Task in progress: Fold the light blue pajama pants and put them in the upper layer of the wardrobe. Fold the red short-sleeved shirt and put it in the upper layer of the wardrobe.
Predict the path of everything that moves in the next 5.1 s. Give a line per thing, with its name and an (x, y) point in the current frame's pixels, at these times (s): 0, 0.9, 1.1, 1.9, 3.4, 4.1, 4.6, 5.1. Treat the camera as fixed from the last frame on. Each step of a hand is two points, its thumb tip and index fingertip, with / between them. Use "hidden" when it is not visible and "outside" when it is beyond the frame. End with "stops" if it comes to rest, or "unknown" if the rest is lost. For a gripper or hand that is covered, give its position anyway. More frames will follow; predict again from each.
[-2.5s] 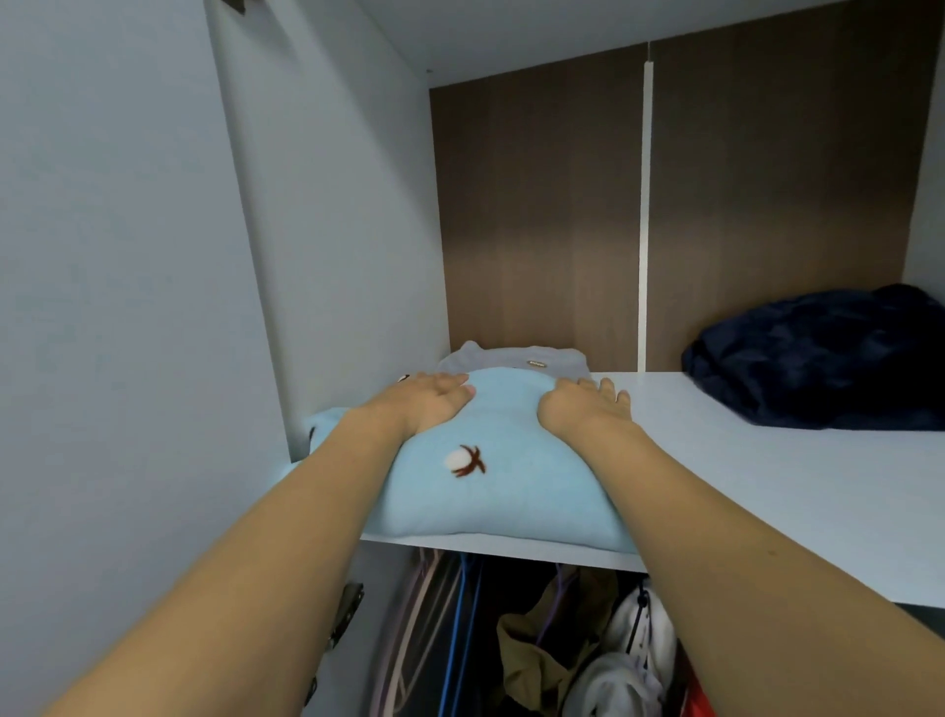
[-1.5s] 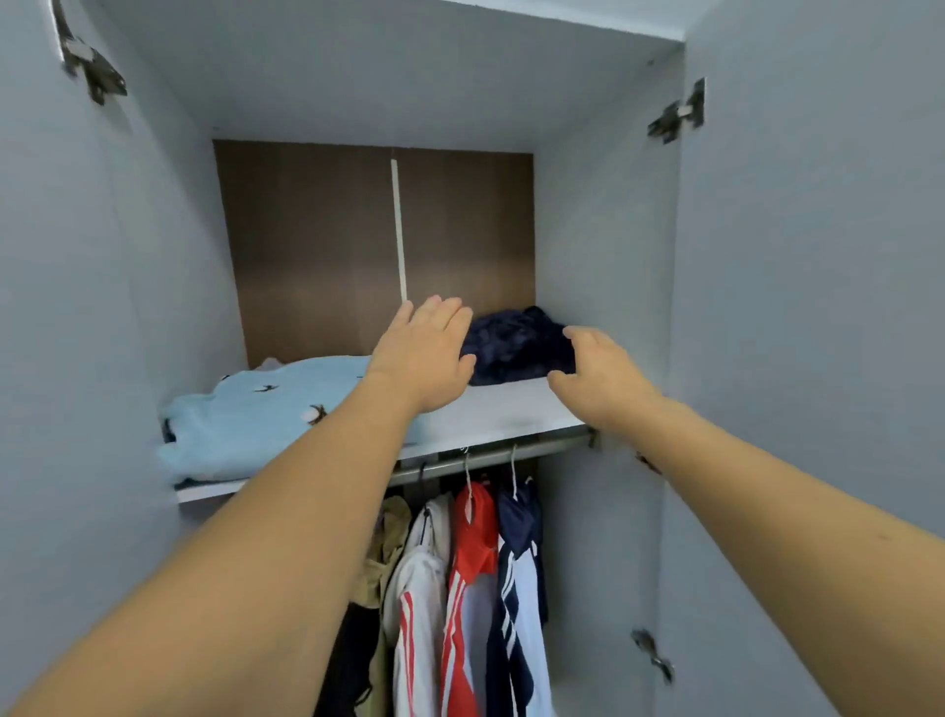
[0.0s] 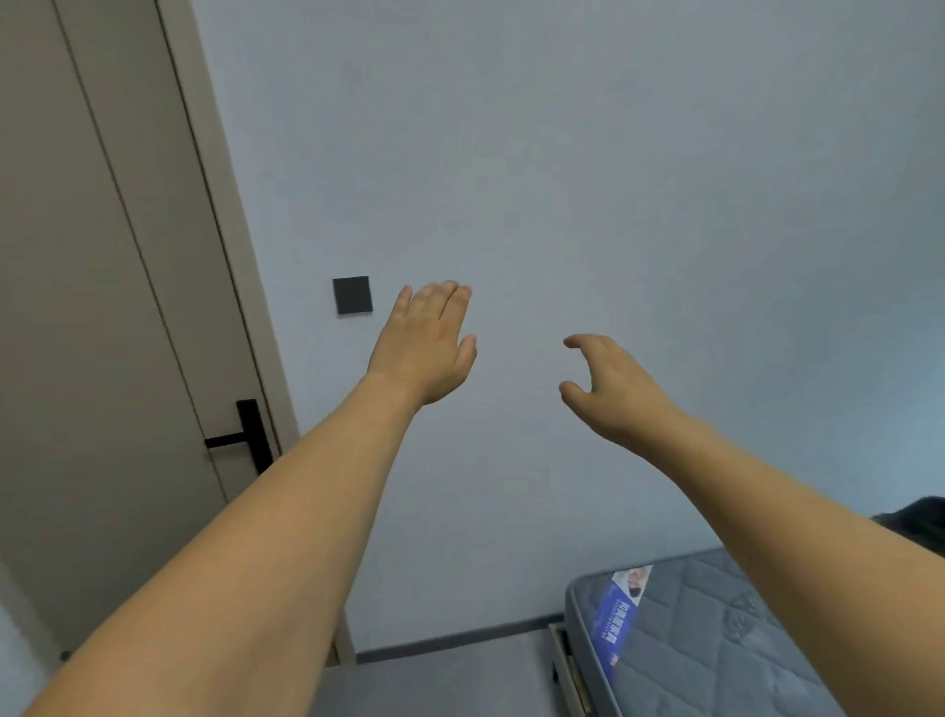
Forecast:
left hand: (468, 334)/(462, 285) (822, 451)/(833, 426) (831, 528)/(841, 508) (905, 637)/(910, 637) (899, 687)/(928, 679) outside outside (831, 649)/(823, 646)
right hand: (568, 379)/(570, 337) (915, 508)/(925, 490) (926, 588)/(941, 574) outside outside outside outside outside

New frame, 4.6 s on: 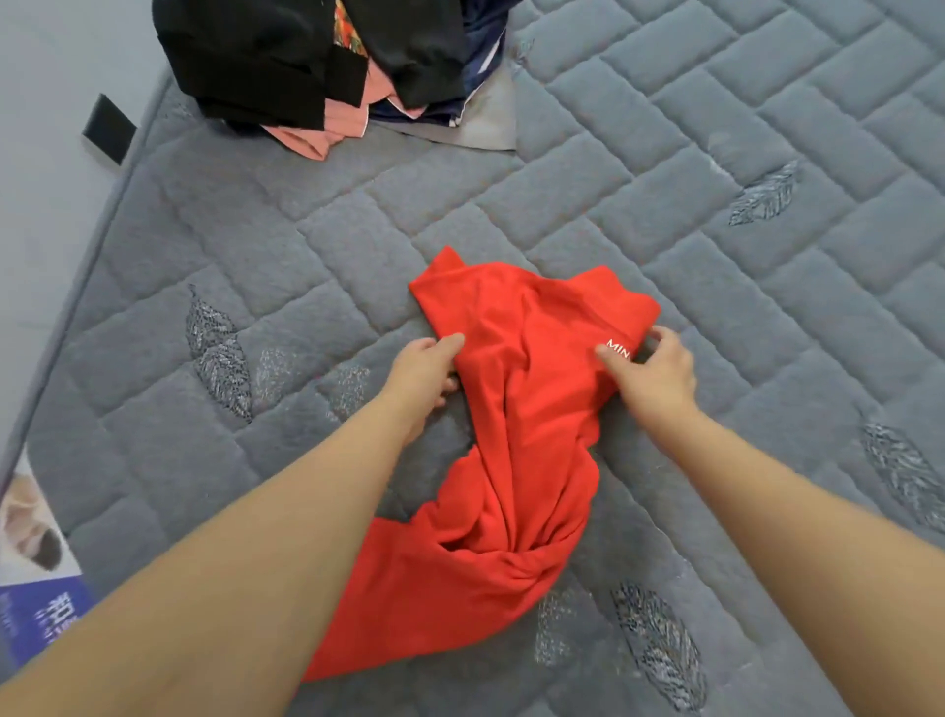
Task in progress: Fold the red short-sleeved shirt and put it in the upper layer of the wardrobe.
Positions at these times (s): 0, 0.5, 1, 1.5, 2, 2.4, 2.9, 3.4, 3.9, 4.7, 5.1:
red short-sleeved polo shirt: (524, 451) (466, 437) (721, 505) (709, 512) (788, 348) (722, 372) (707, 339) (725, 353) (734, 395) (717, 444) (687, 478)
left hand: (463, 341)/(466, 352) (323, 309)/(314, 302) outside (673, 387)/(623, 368) (799, 165)/(772, 164) (674, 356)/(643, 358) (564, 348)/(519, 306) (676, 536)/(704, 528) (660, 531)/(631, 537) (578, 514)/(583, 528) (564, 526)/(532, 512)
right hand: (597, 349)/(640, 340) (558, 280)/(553, 272) (909, 355)/(889, 363) (791, 439)/(804, 433) (892, 220)/(940, 191) (806, 406)/(852, 421) (822, 434)/(832, 365) (778, 463)/(764, 433) (750, 530)/(815, 531) (758, 630)/(751, 630) (776, 581)/(799, 542)

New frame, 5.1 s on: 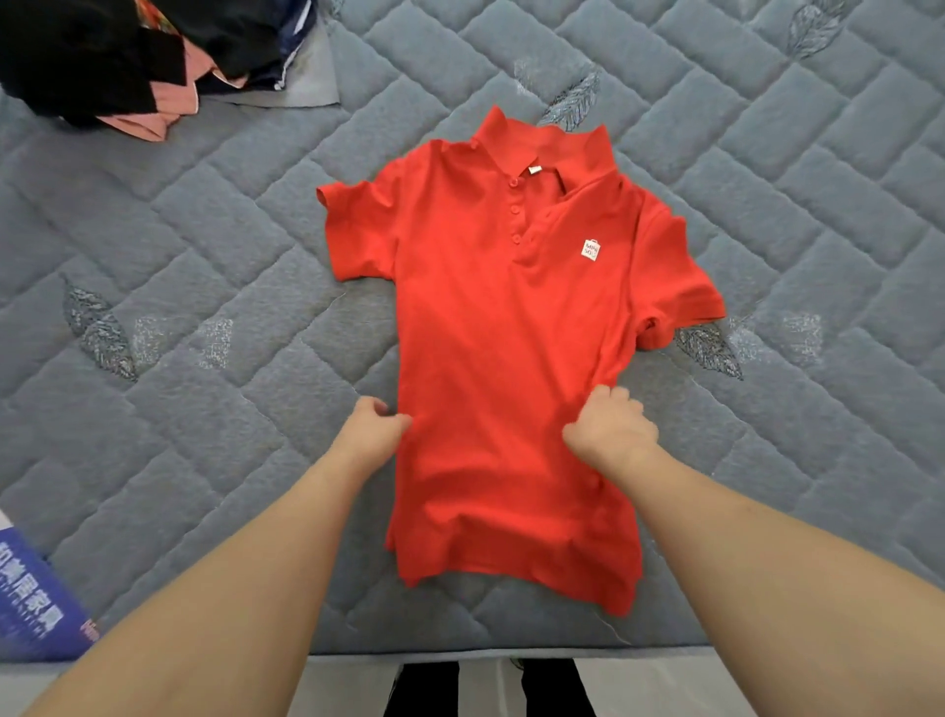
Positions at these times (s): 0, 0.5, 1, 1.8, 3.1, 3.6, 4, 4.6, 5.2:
red short-sleeved polo shirt: (509, 362) (498, 359) (493, 366) (515, 323) (497, 328) (466, 338) (480, 334) (510, 317) (491, 337)
left hand: (410, 418)/(389, 413) (424, 483)/(428, 483) (359, 326)/(331, 333) (485, 172)/(458, 140) (448, 201)/(461, 193) (339, 266)/(319, 281) (363, 251)/(363, 255) (463, 232)/(437, 189) (563, 303)/(554, 262)
right hand: (576, 427)/(602, 397) (544, 431)/(530, 344) (525, 399)/(532, 378) (569, 174)/(607, 146) (594, 222)/(586, 203) (424, 225)/(426, 218) (440, 237)/(428, 207) (526, 234)/(548, 194) (609, 251)/(616, 198)

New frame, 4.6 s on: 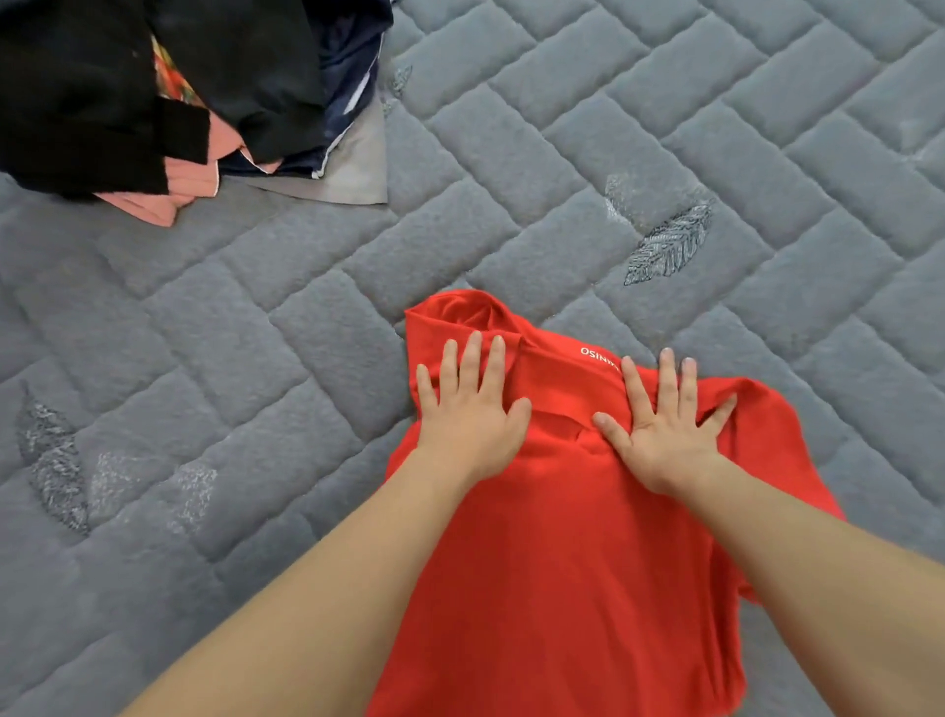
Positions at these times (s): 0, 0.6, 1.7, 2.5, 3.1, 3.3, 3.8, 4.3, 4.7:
red short-sleeved polo shirt: (569, 525) (543, 563) (610, 605) (534, 607) (533, 628) (567, 572) (589, 442) (592, 456) (580, 466)
left hand: (521, 399)/(494, 335) (645, 529)/(636, 463) (817, 580)/(793, 571) (366, 692)/(309, 668) outside (337, 512)/(360, 505) (432, 409)/(380, 412) (396, 447)/(356, 432) (584, 592)/(577, 530)
right hand: (599, 408)/(634, 356) (710, 455)/(727, 386) (891, 532)/(905, 544) outside/(683, 712) outside (735, 586)/(711, 546) (728, 467)/(773, 502) (800, 514)/(775, 545) (777, 602)/(796, 623)

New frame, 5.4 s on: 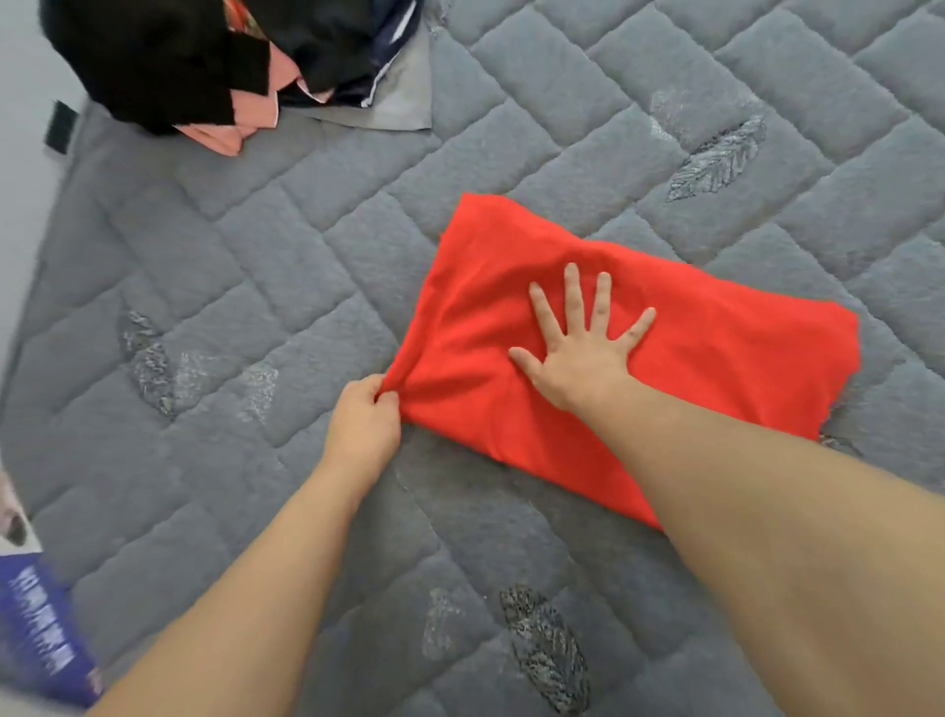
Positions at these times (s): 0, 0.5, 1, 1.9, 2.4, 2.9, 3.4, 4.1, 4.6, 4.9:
red short-sleeved polo shirt: (613, 362) (576, 390) (570, 395) outside (343, 564) (334, 505) (352, 476) outside hidden hidden
left hand: (384, 396)/(403, 403) (384, 391)/(378, 405) (424, 378)/(393, 381) unknown
right hand: (511, 344)/(536, 280) (501, 303)/(535, 268) (461, 256)/(481, 240) unknown

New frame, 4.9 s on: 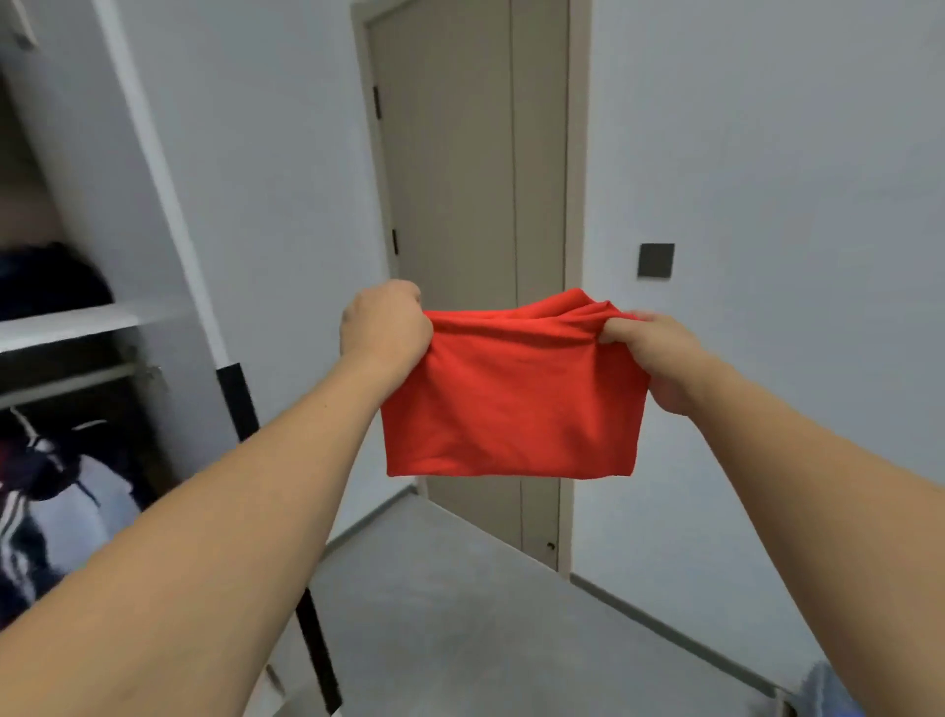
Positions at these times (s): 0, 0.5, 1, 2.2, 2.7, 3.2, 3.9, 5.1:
red short-sleeved polo shirt: (514, 392) (115, 412) outside outside (26, 344) (26, 341) (22, 338) outside
left hand: (394, 326)/(408, 323) outside outside outside outside outside outside outside
right hand: (597, 340)/(591, 334) (247, 264)/(265, 264) outside (19, 221)/(39, 223) (79, 299)/(95, 297) (62, 292)/(83, 289) (34, 306)/(70, 312) (60, 326)/(83, 306)

